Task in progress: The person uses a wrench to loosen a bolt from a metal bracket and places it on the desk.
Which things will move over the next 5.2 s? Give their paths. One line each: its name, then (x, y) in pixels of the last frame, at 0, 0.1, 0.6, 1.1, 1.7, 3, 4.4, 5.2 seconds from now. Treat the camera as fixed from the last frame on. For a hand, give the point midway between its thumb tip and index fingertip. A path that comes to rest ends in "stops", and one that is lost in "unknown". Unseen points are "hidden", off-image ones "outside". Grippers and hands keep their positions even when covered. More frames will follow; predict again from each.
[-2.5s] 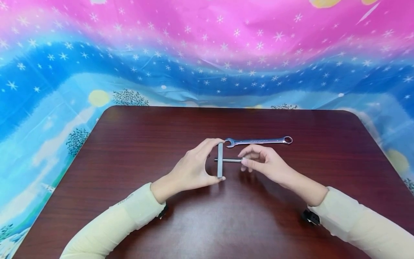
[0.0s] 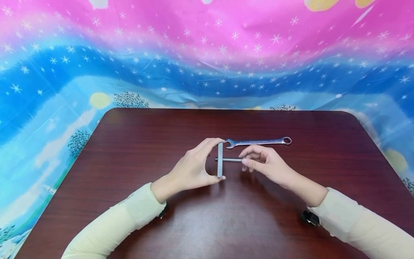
right hand: (244, 160) (245, 157) (243, 154) (244, 149) (245, 149) (243, 154) stops

